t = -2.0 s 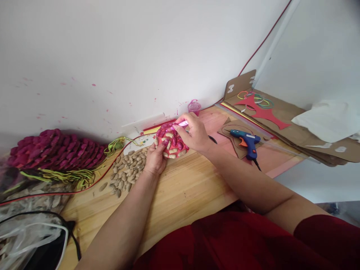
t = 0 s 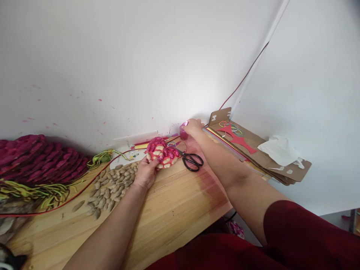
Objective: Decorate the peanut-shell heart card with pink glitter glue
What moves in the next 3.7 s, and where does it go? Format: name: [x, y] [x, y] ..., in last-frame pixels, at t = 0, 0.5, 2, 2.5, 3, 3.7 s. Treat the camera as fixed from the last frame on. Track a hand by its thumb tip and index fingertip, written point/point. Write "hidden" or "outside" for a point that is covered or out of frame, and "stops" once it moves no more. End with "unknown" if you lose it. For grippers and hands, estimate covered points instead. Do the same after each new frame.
pink and white glitter glue pen: [186, 124] [190, 121] [175, 144] [176, 144] [178, 142] [177, 144]
right hand: [182, 126]/[185, 126] [187, 120]/[189, 122] [169, 143]/[172, 145] [171, 142]/[174, 144] [172, 141]/[175, 143] [171, 143]/[174, 145]

